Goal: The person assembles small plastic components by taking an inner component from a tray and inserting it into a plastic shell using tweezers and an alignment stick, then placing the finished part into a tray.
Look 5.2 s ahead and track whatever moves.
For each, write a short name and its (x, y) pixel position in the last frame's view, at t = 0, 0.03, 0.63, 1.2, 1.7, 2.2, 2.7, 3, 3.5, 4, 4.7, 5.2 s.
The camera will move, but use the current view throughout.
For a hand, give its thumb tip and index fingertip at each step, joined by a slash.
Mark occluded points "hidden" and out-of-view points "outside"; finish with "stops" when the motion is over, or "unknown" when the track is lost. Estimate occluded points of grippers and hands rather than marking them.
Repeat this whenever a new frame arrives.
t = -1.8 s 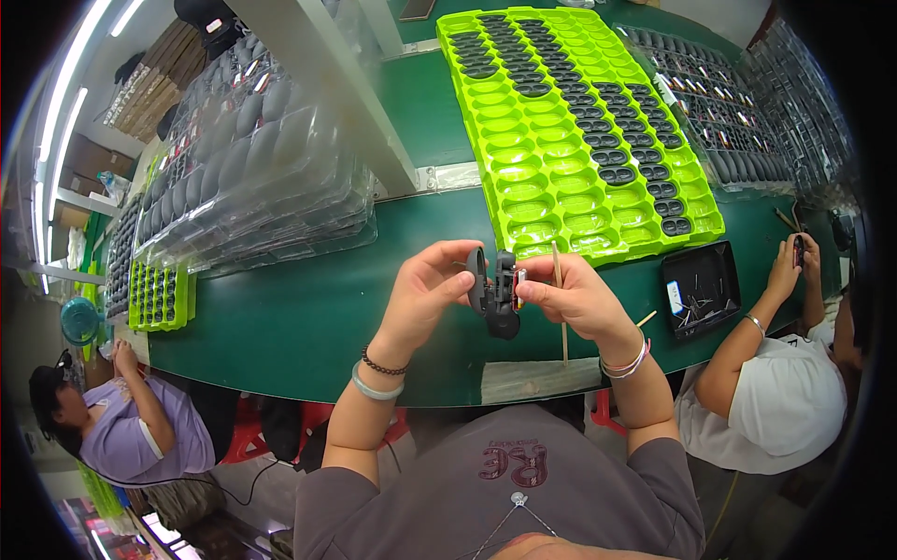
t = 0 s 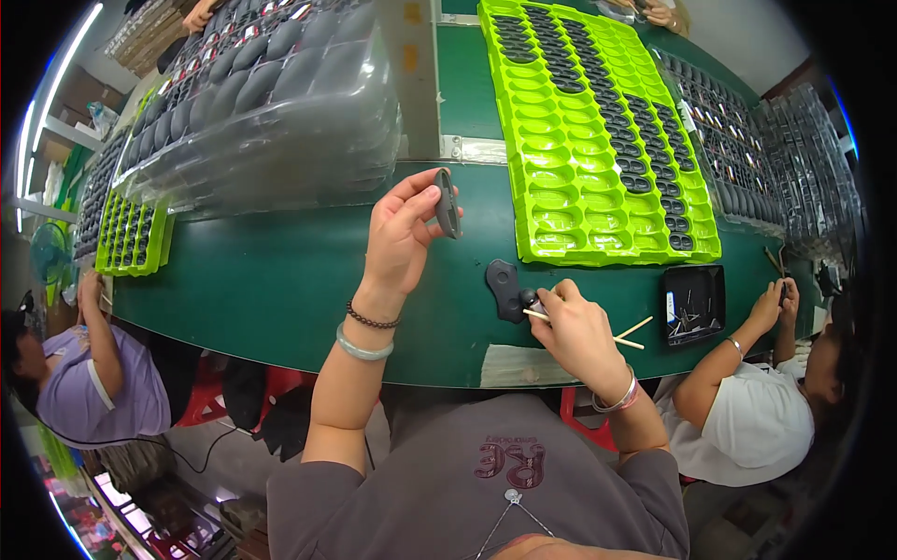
dark grey oval plastic shell: (447, 203) (446, 202) (437, 193) (457, 209) (499, 247) stops
black inner component with battery: (533, 300) (532, 300) (540, 308) (540, 308) (540, 308) (540, 308) (540, 308) (540, 308) (540, 308) (537, 302) (533, 246) (520, 246)
wooden alignment stick: (583, 330) (583, 330) (527, 245) (536, 240) (562, 258) (562, 259) (558, 259) (557, 267) (557, 260) (599, 313) (577, 280) (566, 278)
left hand: (428, 188)/(442, 172) (428, 187)/(442, 171) (413, 178)/(429, 160) (443, 192)/(457, 177) (492, 232)/(505, 210) (493, 233)/(507, 213) (494, 235)/(509, 215) (496, 236)/(509, 214) (496, 235)/(506, 211) (491, 231)/(503, 208) (490, 239)/(496, 208) (488, 240)/(491, 208)
right hand: (536, 318)/(541, 296) (537, 317)/(542, 296) (490, 258)/(484, 257) (511, 242)/(510, 234) (517, 259)/(517, 247) (520, 261)/(519, 248) (520, 257)/(520, 245) (524, 261)/(522, 245) (520, 259)/(521, 245) (547, 310)/(561, 300) (553, 252)/(529, 228) (535, 252)/(515, 237)

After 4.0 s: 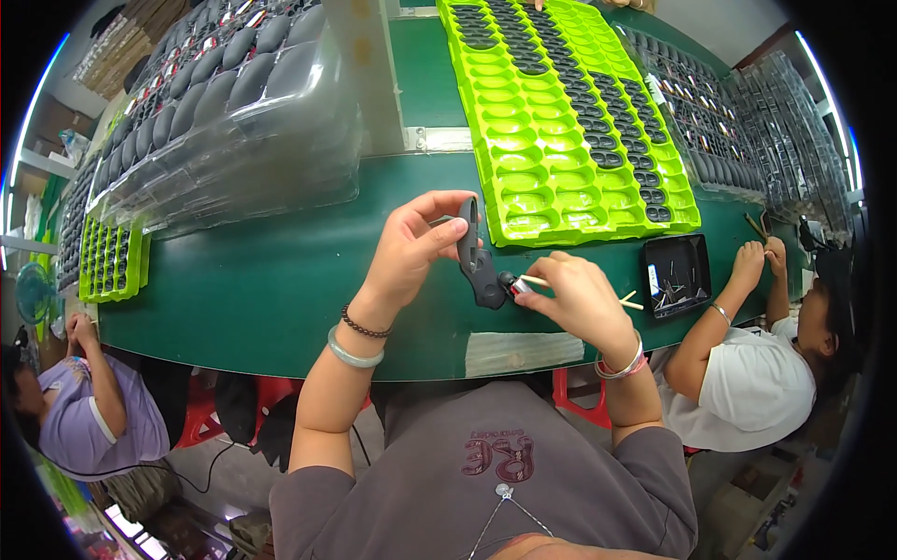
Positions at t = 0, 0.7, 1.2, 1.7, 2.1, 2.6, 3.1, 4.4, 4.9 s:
dark grey oval plastic shell: (468, 231) (469, 235) (466, 235) (469, 237) (470, 237) (472, 239) (476, 241) (484, 242) (475, 240)
black inner component with battery: (516, 287) (504, 231) (492, 231) (492, 234) (492, 236) (492, 239) (495, 242) (476, 255) (473, 253)
wooden alignment stick: (580, 293) (553, 261) (542, 260) (542, 261) (542, 262) (545, 265) (549, 268) (687, 259) (676, 250)
left hand: (461, 219)/(472, 195) (461, 227)/(464, 196) (458, 228)/(460, 196) (467, 232)/(466, 201) (470, 232)/(467, 204) (473, 235)/(474, 205) (478, 241)/(482, 207) (485, 267)/(487, 234) (483, 265)/(485, 231)
right hand: (526, 294)/(541, 283) (525, 234)/(499, 213) (507, 236)/(487, 223) unknown

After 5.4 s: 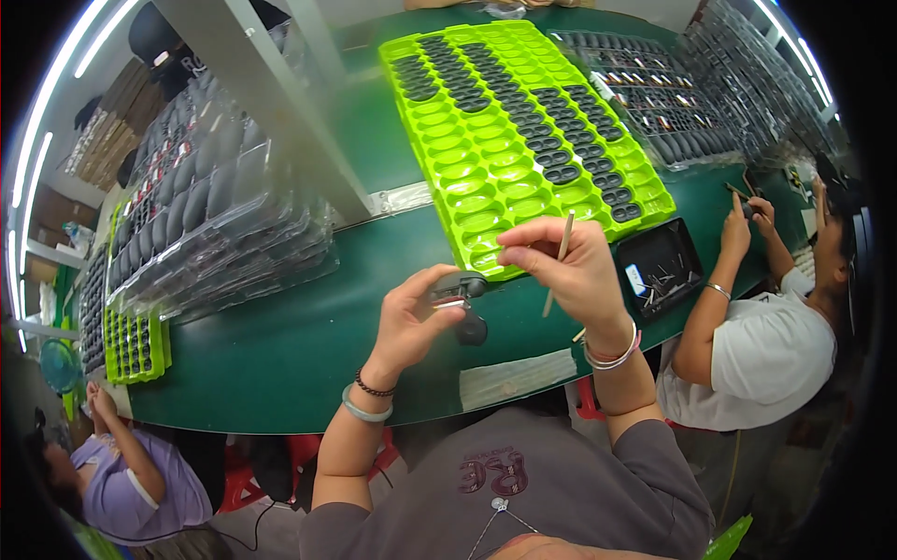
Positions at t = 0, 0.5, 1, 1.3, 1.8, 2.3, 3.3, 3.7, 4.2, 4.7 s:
black inner component with battery: (457, 295) (447, 295) (444, 295) (445, 294) (443, 292) (440, 296) (440, 307) (441, 308) (446, 311) (447, 312)
wooden alignment stick: (558, 265) (517, 276) (515, 276) (516, 274) (511, 275) (510, 241) (527, 289) (530, 291) (529, 297) (528, 287)
left hand: (463, 312)/(457, 271) (458, 314)/(452, 270) (457, 314)/(448, 269) (458, 315)/(449, 269) (456, 313)/(445, 267) (450, 311)/(440, 267) (447, 323)/(437, 280) (449, 325)/(438, 283) (455, 326)/(442, 285) unknown
right hand: (515, 253)/(503, 235) (475, 276)/(474, 266) (471, 278)/(472, 269) (472, 276)/(474, 267) (472, 280)/(471, 271) (501, 251)/(489, 235) (484, 299)/(469, 285) (482, 301)/(470, 290) (474, 305)/(470, 291) (481, 299)/(474, 290)

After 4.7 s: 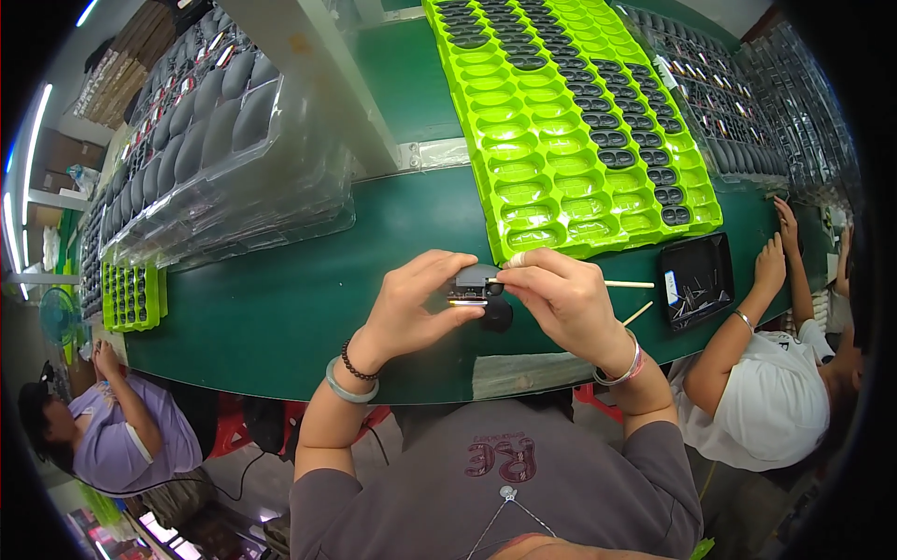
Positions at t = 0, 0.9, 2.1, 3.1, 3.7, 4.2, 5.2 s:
dark grey oval plastic shell: (477, 274) (478, 276) (477, 273) (478, 271) (475, 266) (502, 263) (495, 254)
black inner component with battery: (474, 293) (475, 295) (473, 292) (473, 290) (471, 285) (484, 271) hidden
wooden alignment stick: (570, 283) (571, 286) (572, 289) (577, 290) (548, 290) (542, 283) (534, 267)
right hand: (515, 287)/(510, 276) (512, 288)/(504, 279) (520, 287)/(510, 278) (524, 289)/(510, 276) (517, 292)/(505, 253) (501, 286)/(499, 262) (506, 290)/(500, 231)

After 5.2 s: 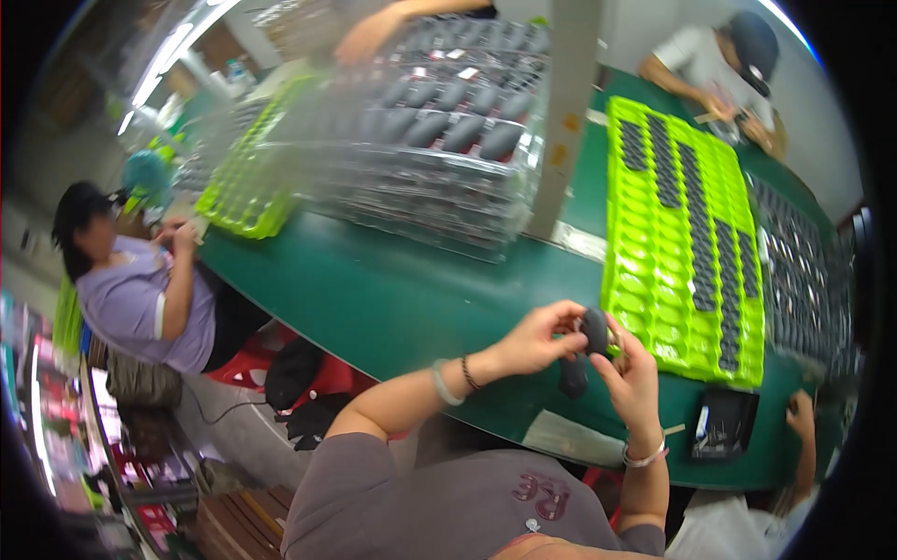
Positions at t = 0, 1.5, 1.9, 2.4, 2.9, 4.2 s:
wooden alignment stick: (617, 353) (643, 374) (648, 365) (647, 381) (642, 390) (650, 371)
dark grey oval plastic shell: hidden hidden hidden (452, 137) (633, 324) (594, 323)
black inner component with battery: hidden hidden hidden (471, 142) (642, 332) (639, 328)
left hand: (579, 339)/(589, 314) (364, 82)/(346, 92) (341, 77)/(327, 91) (440, 132)/(453, 138) (612, 323)/(645, 314) (575, 330)/(580, 318)
right hand: (590, 363)/(604, 317) (641, 330)/(626, 340) (645, 323)/(632, 331) (648, 337)/(631, 341) (652, 330)/(625, 333) (651, 329)/(627, 321)

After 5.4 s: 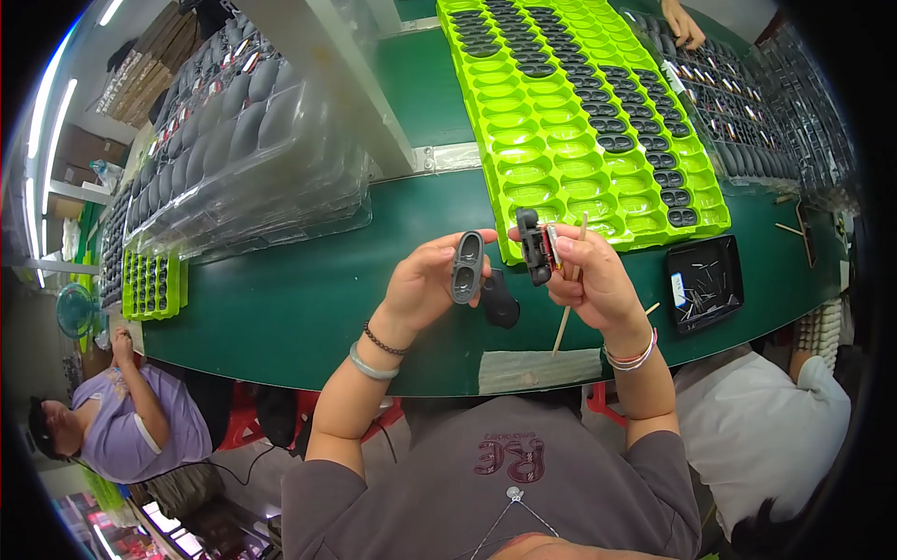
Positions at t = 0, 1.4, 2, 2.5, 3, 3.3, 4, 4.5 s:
wooden alignment stick: (572, 283) (549, 297) (550, 298) (550, 300) (550, 303) (551, 302) (539, 296) (565, 294)
dark grey oval plastic shell: (467, 267) (469, 268) (475, 271) (476, 271) (480, 271) (482, 267) (487, 248) (471, 246)
black inner component with battery: (537, 246) (496, 270) (496, 272) (496, 273) (499, 278) (498, 277) (494, 262) (451, 252)
left hand: (444, 247)/(489, 234) (465, 260)/(479, 236) (474, 265)/(483, 242) (474, 265)/(482, 244) (478, 271)/(488, 246) (482, 276)/(490, 247) (483, 266)/(490, 235) (453, 255)/(468, 238)
right hand: (556, 238)/(520, 235) (512, 269)/(489, 273) (514, 270)/(495, 278) (513, 272)/(496, 285) (513, 277)/(493, 286) (511, 281)/(493, 283) (500, 273)/(497, 241) (523, 274)/(508, 248)

